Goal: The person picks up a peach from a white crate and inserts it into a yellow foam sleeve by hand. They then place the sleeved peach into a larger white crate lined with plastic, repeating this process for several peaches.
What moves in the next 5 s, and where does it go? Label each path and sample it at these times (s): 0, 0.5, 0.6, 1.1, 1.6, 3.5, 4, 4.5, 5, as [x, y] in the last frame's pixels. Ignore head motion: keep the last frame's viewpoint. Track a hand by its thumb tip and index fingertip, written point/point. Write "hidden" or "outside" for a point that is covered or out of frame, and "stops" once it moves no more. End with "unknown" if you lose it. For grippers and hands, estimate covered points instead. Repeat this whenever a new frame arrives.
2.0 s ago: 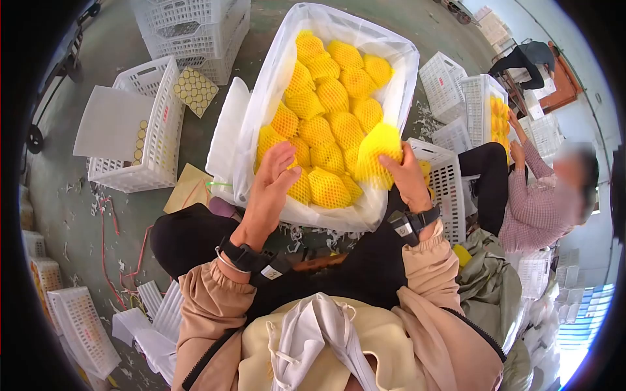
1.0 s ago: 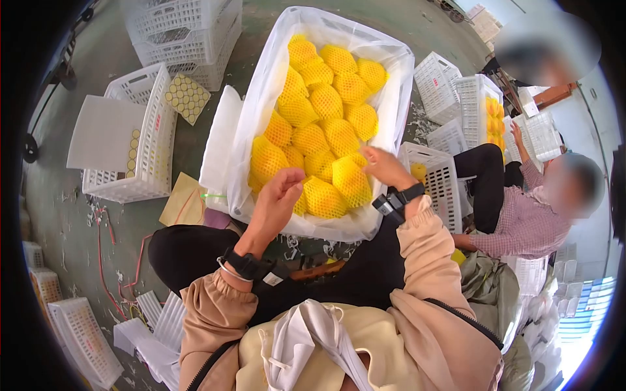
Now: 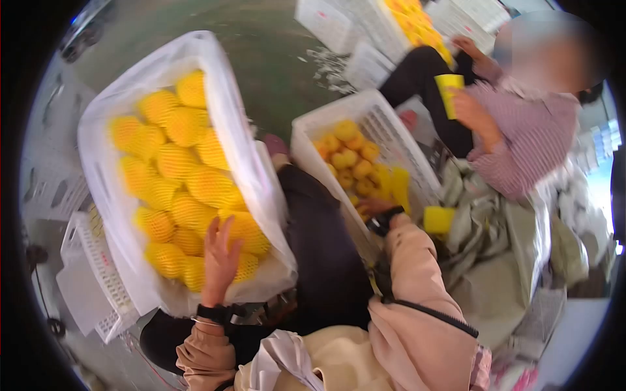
yellow foam sleeve: hidden [371, 160] [286, 241] [233, 327] [221, 306] [249, 321] [212, 320] [191, 320] [179, 241]
yellow peach: hidden hidden hidden hidden hidden [256, 341] [205, 333] [191, 322] [179, 241]
left hand: [239, 240]/[231, 219] [241, 263]/[222, 237] [241, 286]/[216, 252] [205, 319]/[210, 307] [197, 335]/[204, 309] [231, 369]/[246, 325] [213, 351]/[200, 304] [190, 326]/[165, 293] [131, 320]/[122, 298]
right hand: [365, 211]/[360, 209] [378, 156]/[377, 153] [302, 226]/[293, 198] [223, 306]/[208, 291] [204, 281]/[195, 270] [258, 325]/[245, 294] [229, 317]/[229, 316] [206, 314]/[192, 289] [182, 243]/[183, 206]

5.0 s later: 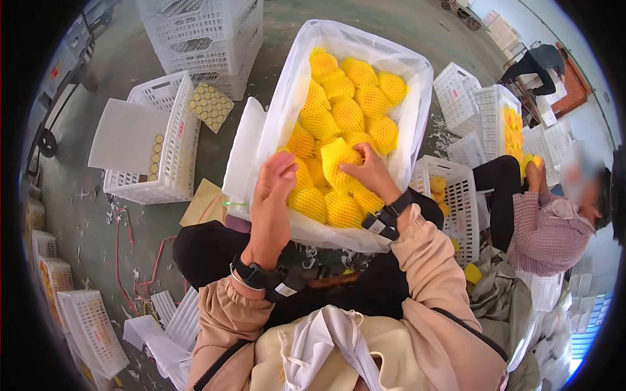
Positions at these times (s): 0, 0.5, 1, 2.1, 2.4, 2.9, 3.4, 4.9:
yellow foam sleeve: [340, 163] [327, 174] stops
yellow peach: [340, 163] [327, 174] stops
yellow foam sleeve: hidden hidden hidden [431, 243] [422, 253] [430, 234] [381, 177] [379, 186]
left hand: [287, 172]/[285, 151] [282, 174]/[283, 155] [311, 175]/[313, 161] [389, 232]/[392, 208] [384, 228]/[389, 217] [377, 222]/[403, 200] [350, 170]/[361, 165] [368, 221]/[371, 202]
right hand: [344, 166]/[358, 145] [332, 172]/[341, 160] [513, 185]/[502, 175] [413, 219]/[416, 210] [403, 220]/[391, 201] [389, 206]/[379, 199] [448, 209]/[444, 213] [389, 216]/[391, 198]

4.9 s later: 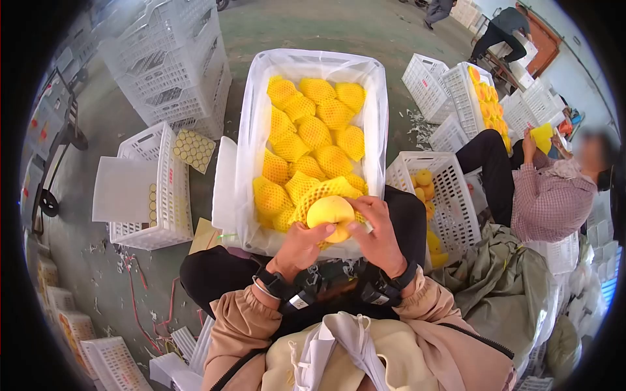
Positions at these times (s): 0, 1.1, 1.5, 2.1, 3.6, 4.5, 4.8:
yellow foam sleeve: [325, 194] [324, 222] [343, 165] [330, 169] stops
yellow peach: [331, 218] [324, 222] [343, 165] [330, 169] stops
yellow foam sleeve: hidden hidden hidden hidden [422, 230] [338, 240] [331, 245]
left hand: [332, 227]/[336, 209] [320, 237]/[306, 205] [272, 221]/[258, 192] [278, 221]/[274, 199] [355, 217]/[358, 209] [337, 235]/[343, 224] [324, 243]/[332, 227]
right hand: [352, 218]/[352, 202] [335, 232]/[327, 218] [342, 163]/[350, 150] [334, 169]/[345, 157] [432, 239]/[433, 237] [361, 231]/[348, 211] [352, 214]/[347, 213]

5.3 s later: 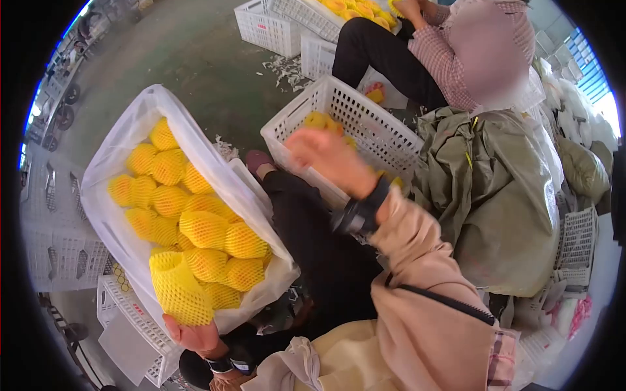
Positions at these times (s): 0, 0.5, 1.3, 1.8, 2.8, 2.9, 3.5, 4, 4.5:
yellow foam sleeve: [180, 287] [200, 261] [216, 261] [283, 298] [240, 232] [226, 211] [183, 185] [209, 190] [210, 192]
yellow peach: hidden hidden [218, 295] [261, 349] [229, 252] [214, 231] [171, 191] [202, 190] [205, 192]
left hand: [165, 319]/[169, 289] [177, 281]/[185, 258] [199, 319]/[203, 277] [240, 387]/[242, 336] [214, 330]/[181, 313] [210, 322]/[184, 306] [167, 201]/[155, 178] [196, 198]/[184, 181] [194, 188]/[187, 175]
right hand: [295, 153]/[288, 154] [358, 182]/[365, 167] [239, 312]/[205, 287] [242, 326]/[233, 322] [238, 274]/[224, 257] [221, 252]/[211, 234] [211, 188]/[200, 157] [224, 176]/[214, 150] [225, 178]/[219, 152]

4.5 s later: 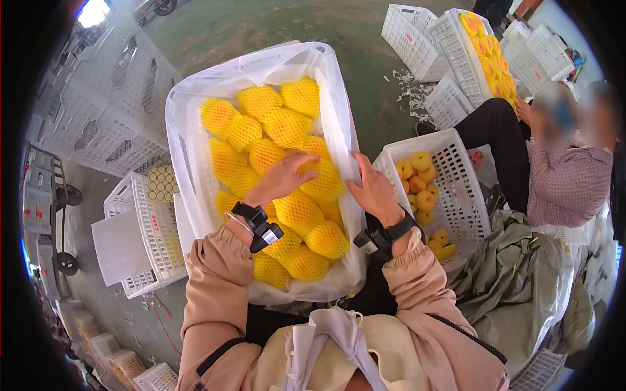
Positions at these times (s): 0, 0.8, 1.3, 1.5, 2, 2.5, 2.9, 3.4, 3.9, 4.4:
yellow foam sleeve: hidden hidden hidden [447, 191] [312, 289] [296, 318] [302, 305] [268, 251] [275, 231] [313, 244]
left hand: [316, 173]/[311, 153] [323, 204]/[335, 183] [270, 175]/[279, 166] [288, 240]/[293, 227] [304, 307]/[295, 299] [278, 315]/[284, 307] [254, 331]/[288, 306] [240, 260]/[259, 246] [254, 237]/[270, 226] [288, 246]/[305, 236]
right hand: [351, 182]/[357, 154] [457, 232]/[457, 229] [441, 240]/[441, 235] [453, 205]/[456, 199] [324, 298]/[324, 288] [291, 313]/[277, 299] [290, 294]/[282, 284] [443, 228]/[444, 227] [433, 250]/[440, 242] [452, 234]/[449, 225]

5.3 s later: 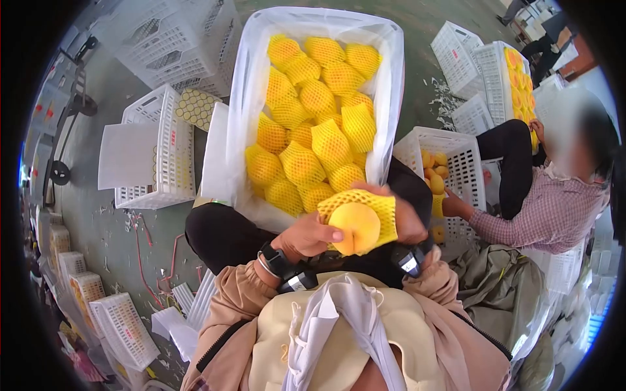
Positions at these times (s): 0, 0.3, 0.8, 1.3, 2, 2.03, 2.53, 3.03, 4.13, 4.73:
yellow foam sleeve: [367, 210] [360, 241] [303, 191] [285, 128] [277, 138] stops
yellow peach: [353, 228] [339, 257] [301, 191] [285, 128] [277, 138] stops
gray-green woven sack: [504, 298] [504, 298] [504, 298] [504, 298] [504, 298] [504, 298] [504, 298] [505, 299] [497, 309] [499, 289]
left hand: [343, 235]/[362, 208] [321, 262]/[360, 231] [311, 207]/[301, 172] [298, 202]/[281, 177] [289, 201]/[286, 184] [289, 201]/[287, 184] [348, 188]/[353, 188] [447, 220]/[451, 219] [425, 311]/[427, 312] [427, 299]/[428, 299]
right hand: [382, 191]/[365, 187] [353, 225]/[327, 224] [321, 226]/[325, 217] [282, 131]/[293, 113] [321, 99]/[323, 84] [357, 89]/[354, 78] [501, 254]/[499, 254] [487, 294]/[500, 291] [481, 316]/[485, 309] [473, 278]/[474, 271]

